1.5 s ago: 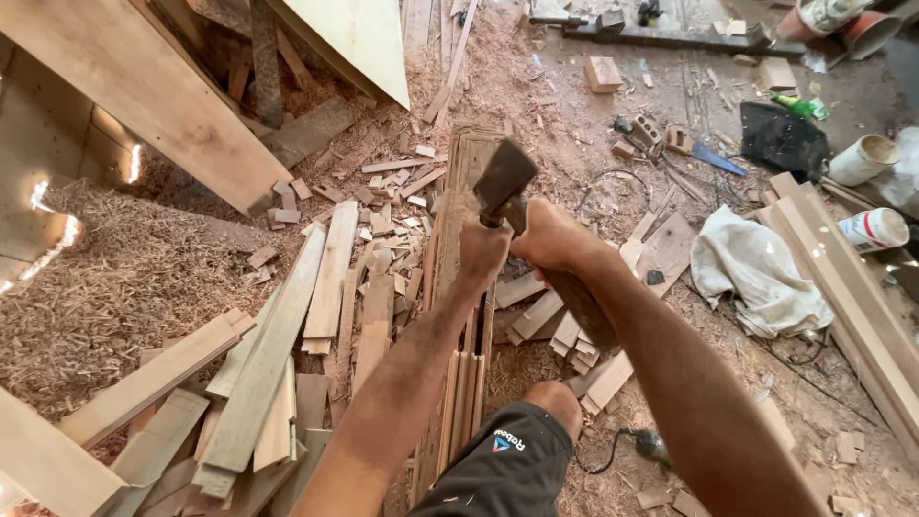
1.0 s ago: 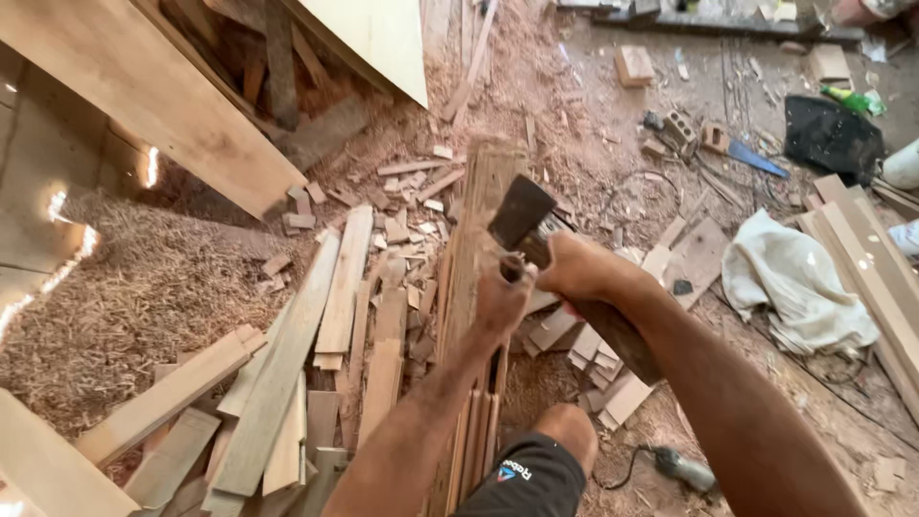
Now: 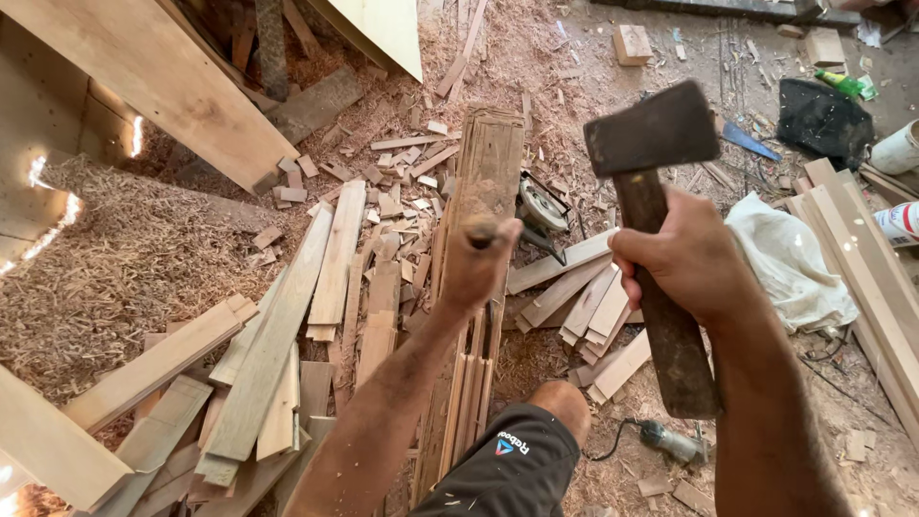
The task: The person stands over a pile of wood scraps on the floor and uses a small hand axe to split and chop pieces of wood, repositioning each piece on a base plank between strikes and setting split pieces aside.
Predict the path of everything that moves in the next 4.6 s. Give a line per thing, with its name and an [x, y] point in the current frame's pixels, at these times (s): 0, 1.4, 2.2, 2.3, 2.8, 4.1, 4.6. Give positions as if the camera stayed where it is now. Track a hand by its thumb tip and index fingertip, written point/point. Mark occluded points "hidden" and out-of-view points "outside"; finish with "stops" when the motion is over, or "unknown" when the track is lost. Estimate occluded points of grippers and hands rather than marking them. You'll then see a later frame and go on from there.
hand axe with dark wooden handle: [661, 251] [599, 329] [555, 391] [551, 388] [557, 400] [565, 403] [664, 360]
wood chisel: [481, 240] [472, 226] [496, 243] [498, 227] [477, 205] [477, 282] [494, 294]
left hand: [519, 222]/[510, 249] [504, 216]/[507, 225] [530, 233]/[524, 249] [521, 228]/[518, 242] [504, 211]/[499, 218] [508, 265]/[496, 290] [523, 274]/[512, 292]
right hand: [611, 238]/[627, 232] [568, 314]/[575, 311] [535, 382]/[537, 387] [529, 379]/[533, 387] [537, 380]/[540, 384] [543, 381]/[550, 385] [589, 359]/[599, 358]

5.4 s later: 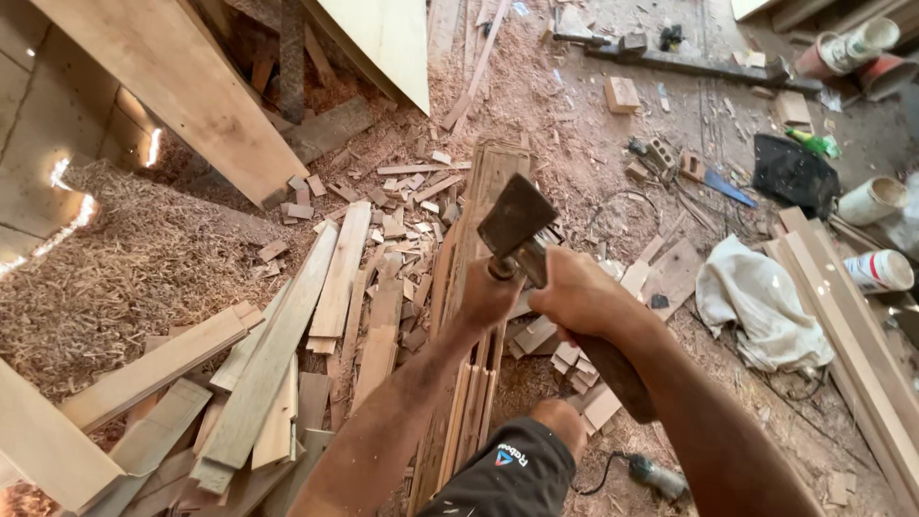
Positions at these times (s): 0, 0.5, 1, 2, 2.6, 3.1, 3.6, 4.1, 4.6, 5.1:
hand axe with dark wooden handle: [563, 294] [570, 260] [567, 316] [548, 419] [575, 427] [543, 386] [548, 374] [592, 453] [537, 384] [560, 463]
wood chisel: [498, 273] [500, 257] [492, 251] [464, 277] [508, 324] [483, 328] [476, 374] [468, 423] [468, 408] [468, 395]
left hand: [522, 254]/[523, 263] [514, 258]/[513, 264] [507, 261]/[507, 272] [497, 261]/[491, 287] [525, 299]/[511, 330] [525, 317]/[519, 325] [519, 271]/[522, 279] [500, 404]/[487, 417] [517, 296]/[518, 300] [501, 406]/[476, 413]
right hand: [535, 300]/[544, 281] [542, 261]/[548, 252] [544, 314]/[551, 314] [527, 399]/[528, 405] [555, 399]/[561, 398] [522, 384]/[531, 349] [516, 373]/[532, 351] [558, 424]/[570, 423] [513, 381]/[526, 365] [538, 445]/[542, 444]

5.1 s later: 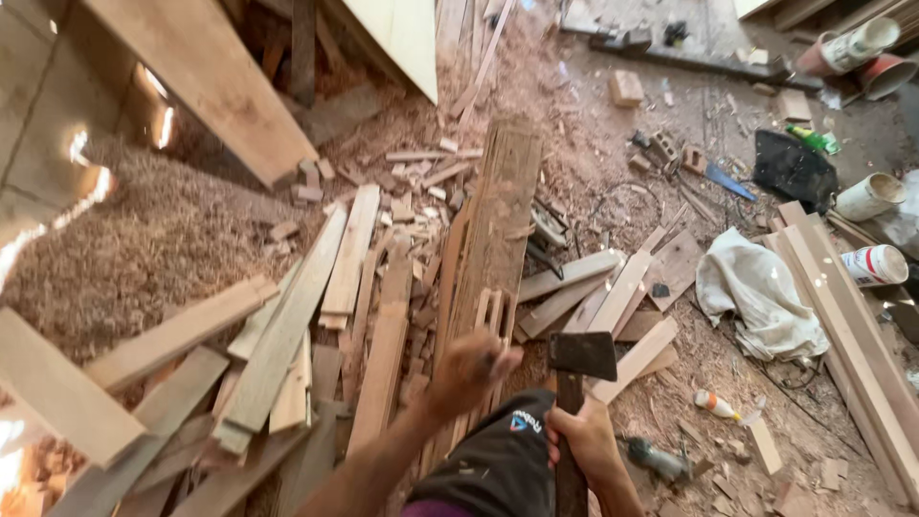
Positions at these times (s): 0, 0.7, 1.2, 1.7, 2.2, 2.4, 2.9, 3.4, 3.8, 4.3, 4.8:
hand axe with dark wooden handle: [572, 428] [558, 432] [558, 427] [555, 421] [611, 390] [642, 315] [585, 285] [582, 209] [581, 218] [555, 243] [584, 275]
wood chisel: [482, 362] [477, 364] [459, 214] [472, 249] [502, 269] [499, 261] [507, 204] [506, 215] [506, 232] [503, 238] [503, 239]
left hand: [514, 372]/[490, 380] [504, 381]/[488, 385] [495, 208]/[484, 222] [501, 231]/[491, 262] [532, 252]/[520, 279] [529, 245]/[527, 247] [528, 209]/[526, 224] [526, 211]/[524, 222] [525, 233]/[523, 248] [522, 235]/[520, 251] [524, 230]/[526, 244]
right hand: [550, 412]/[554, 411] [539, 409]/[540, 416] [538, 407]/[542, 412] [533, 407]/[539, 410] [583, 368]/[593, 368] [587, 319]/[600, 318] [556, 282]/[569, 271] [549, 211]/[559, 210] [550, 221]/[562, 218] [532, 243]/[540, 231] [556, 275]/[564, 270]

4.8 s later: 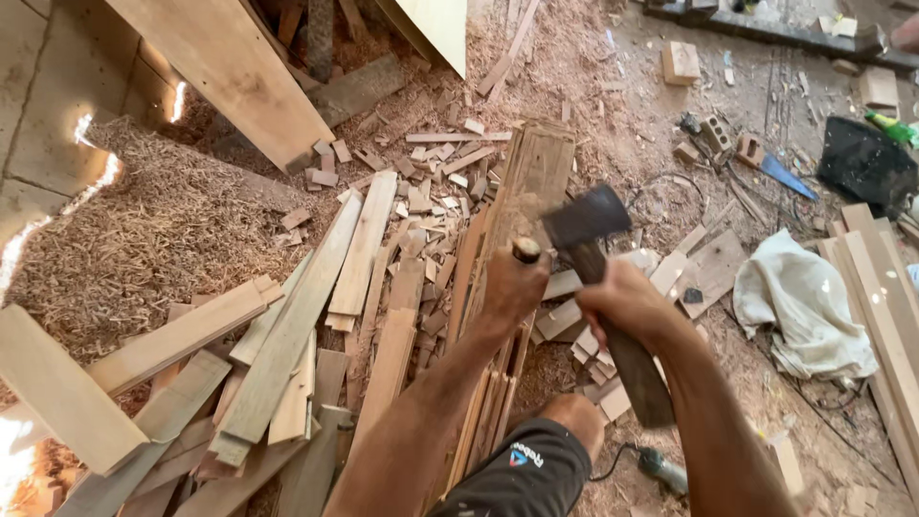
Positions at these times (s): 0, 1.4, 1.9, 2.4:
hand axe with dark wooden handle: [612, 307] [575, 426] stops
wood chisel: [524, 254] [440, 223] hidden hidden
left hand: [549, 246]/[550, 262] [460, 234]/[455, 246] [365, 422]/[332, 416] [401, 381]/[377, 355]
right hand: [580, 304]/[590, 299] [555, 410]/[554, 414] [551, 408]/[558, 414] [556, 405]/[556, 407]

